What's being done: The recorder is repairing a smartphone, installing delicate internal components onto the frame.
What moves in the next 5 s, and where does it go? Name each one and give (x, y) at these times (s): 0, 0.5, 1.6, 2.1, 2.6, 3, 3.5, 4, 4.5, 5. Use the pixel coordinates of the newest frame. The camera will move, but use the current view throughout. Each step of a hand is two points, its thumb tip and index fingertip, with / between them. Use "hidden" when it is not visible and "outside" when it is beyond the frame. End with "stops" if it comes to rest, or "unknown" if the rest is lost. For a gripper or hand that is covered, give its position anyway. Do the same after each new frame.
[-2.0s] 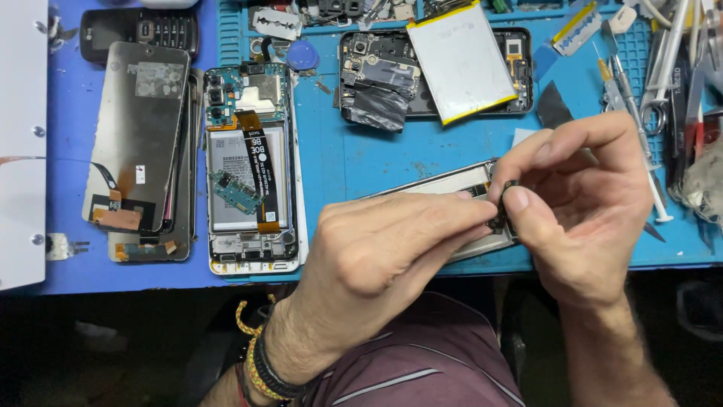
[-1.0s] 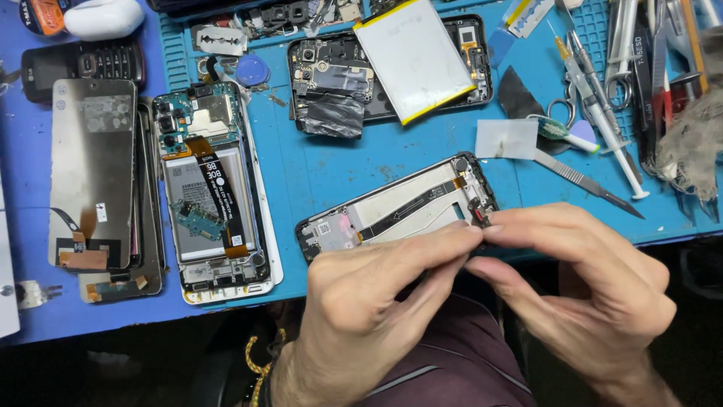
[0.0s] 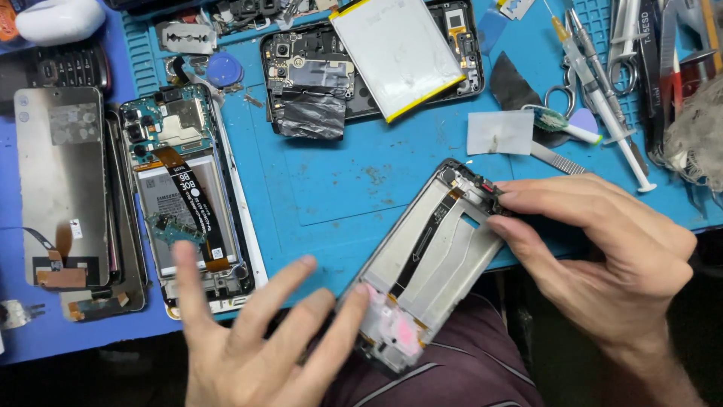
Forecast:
silver smartphone frame with black flex cable: (420, 267) (447, 283) (418, 253) (417, 257) (415, 261) (416, 270) stops
small black charging port circuit board: (491, 194) (462, 206) (463, 212) (465, 210) (487, 205) (492, 209) (462, 202) (484, 198) (470, 208) (474, 213)
left hand: (352, 316)/(368, 290) (444, 291)/(456, 263) (424, 270)/(430, 253) (421, 268)/(428, 252) (425, 271)/(429, 256) stops
right hand: (488, 223)/(512, 191) (478, 229)/(487, 199) (482, 242)/(480, 213) (480, 239)/(483, 210) (512, 248)/(505, 206) (522, 245)/(499, 222) (487, 225)/(461, 204) (502, 191)/(509, 162) (502, 243)/(478, 227) (502, 233)/(499, 176)

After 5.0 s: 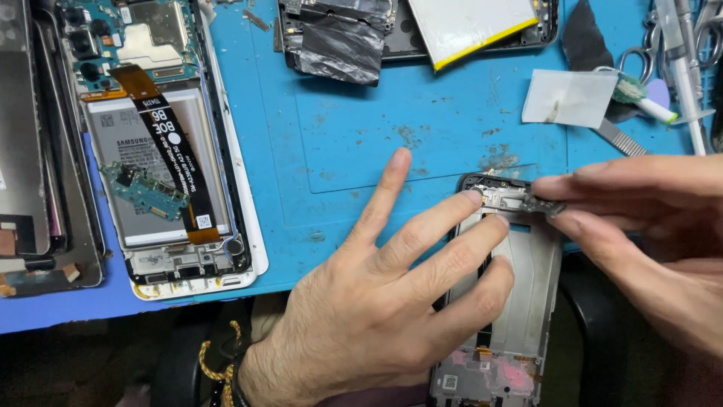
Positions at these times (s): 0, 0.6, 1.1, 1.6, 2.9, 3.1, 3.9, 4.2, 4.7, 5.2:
small black charging port circuit board: (540, 205) (506, 196) (496, 199) (501, 199) (497, 203) (498, 203) (498, 200) stops
left hand: (487, 285)/(501, 264) (486, 287)/(503, 265) (488, 307)/(511, 276) (489, 303)/(501, 283) (487, 303)/(504, 281) (488, 298)/(504, 279) stops
right hand: (575, 233)/(586, 163) (517, 221)/(533, 191) (520, 247)/(508, 197) (584, 209)/(610, 156) (533, 224)/(535, 200) (538, 227)/(534, 205) (532, 222)/(534, 205) (521, 219)/(535, 187) (533, 250)/(543, 209) (522, 272)/(521, 203)

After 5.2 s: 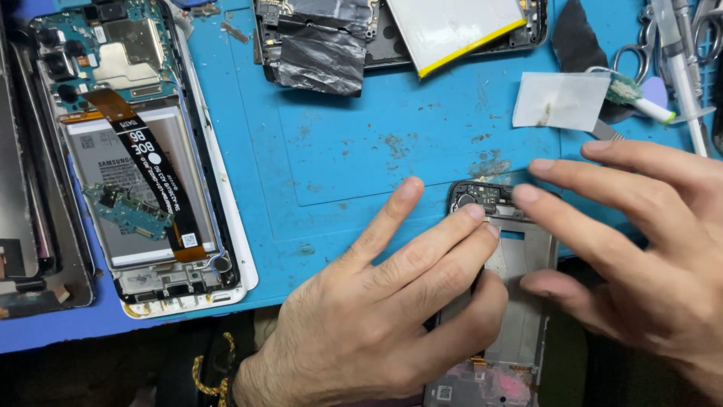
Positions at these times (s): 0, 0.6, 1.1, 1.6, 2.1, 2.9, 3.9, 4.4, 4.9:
left hand: (483, 305)/(495, 282) (482, 301)/(491, 279) (479, 302)/(493, 281) (478, 303)/(495, 270) (478, 294)/(497, 266) (480, 297)/(493, 266) (473, 286)/(491, 259) (472, 287)/(490, 263) (474, 281)/(492, 270)
right hand: (519, 273)/(517, 202) (517, 283)/(521, 207) (519, 285)/(519, 208) (509, 282)/(518, 204) (523, 277)/(599, 173) (511, 306)/(512, 195) (496, 312)/(499, 203) (501, 306)/(506, 198) (516, 289)/(503, 218)

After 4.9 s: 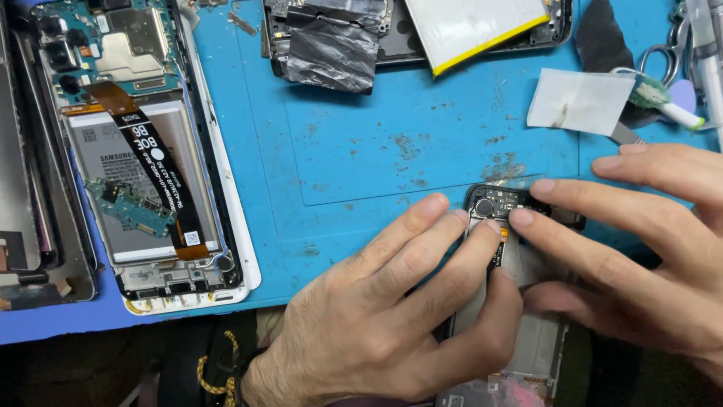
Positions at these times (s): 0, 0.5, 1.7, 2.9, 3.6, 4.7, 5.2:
silver smartphone frame with black flex cable: (520, 311) (520, 311) (520, 310) (519, 317) (522, 310) (488, 303) (494, 301)
small black charging port circuit board: (503, 203) (503, 203) (508, 203) (515, 210) (510, 213) (486, 209) (486, 209)
left hand: (487, 287)/(507, 278) (488, 289)/(504, 283) (493, 289)/(511, 285) (515, 284)/(554, 277) (501, 308)/(529, 316) (479, 279)/(492, 282) (473, 272)/(488, 285)
right hand: (527, 295)/(517, 221) (530, 320)/(507, 229) (550, 271)/(518, 221) (552, 273)/(520, 220) (563, 279)/(525, 217) (555, 269)/(508, 269) (627, 294)/(588, 221)

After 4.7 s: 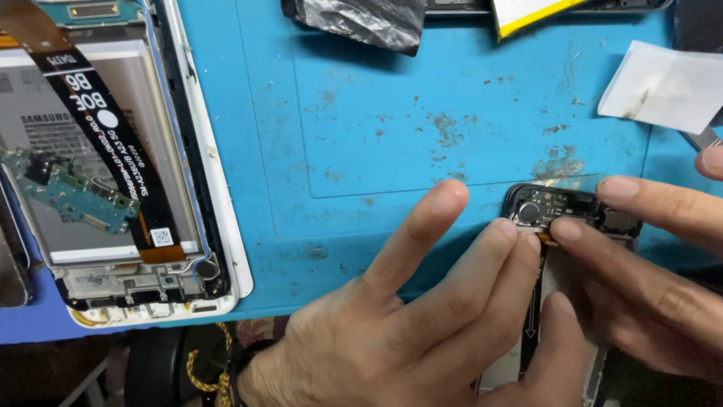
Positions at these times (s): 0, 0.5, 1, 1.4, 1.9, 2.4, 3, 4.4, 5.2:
silver smartphone frame with black flex cable: (554, 322) (562, 321) (569, 326) (572, 335) (590, 344) (596, 339) (615, 356) (585, 337) (597, 342)
small black charging port circuit board: (557, 206) (559, 206) (561, 215) (561, 217) (572, 218) (587, 205) (604, 215) (584, 203) (593, 196)
left hand: (537, 289)/(565, 299) (530, 280)/(558, 302) (529, 281)/(559, 305) (534, 294)/(569, 316) (544, 309)/(565, 319) (516, 259)/(547, 205) (544, 261)/(566, 216) (546, 239)/(574, 189) (546, 239)/(585, 197)
right hand: (594, 272)/(546, 270) (666, 304)/(640, 221) (635, 284)/(570, 221) (613, 287)/(563, 210) (600, 264)/(590, 219) (610, 230)/(593, 196) (619, 238)/(638, 174) (617, 225)/(576, 191) (604, 220)/(579, 210)

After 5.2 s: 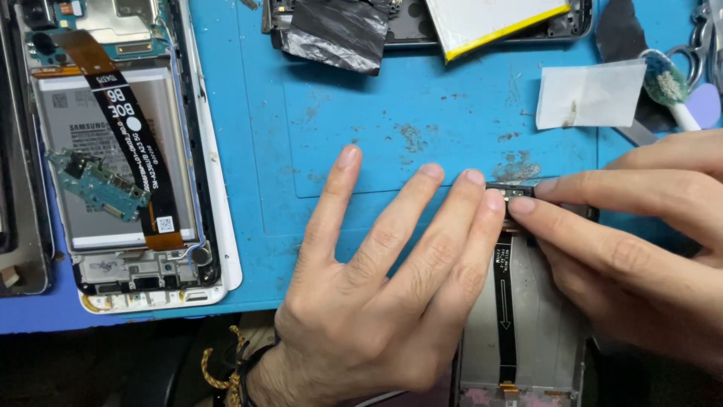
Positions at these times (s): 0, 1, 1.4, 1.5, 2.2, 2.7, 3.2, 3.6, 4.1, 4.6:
left hand: (482, 235)/(499, 197) (484, 237)/(491, 196) (484, 229)/(497, 184) (486, 233)/(500, 186) (485, 224)/(496, 174) (486, 224)/(496, 175) (484, 229)/(493, 172) (486, 226)/(493, 181) (481, 230)/(491, 172) (478, 228)/(490, 178)
right hand: (546, 228)/(518, 218) (550, 229)/(530, 196) (545, 223)/(528, 200) (546, 222)/(529, 199) (542, 228)/(531, 197) (537, 224)/(534, 196) (537, 228)/(525, 192) (540, 228)/(525, 199) (536, 230)/(540, 183) (536, 230)/(539, 191)

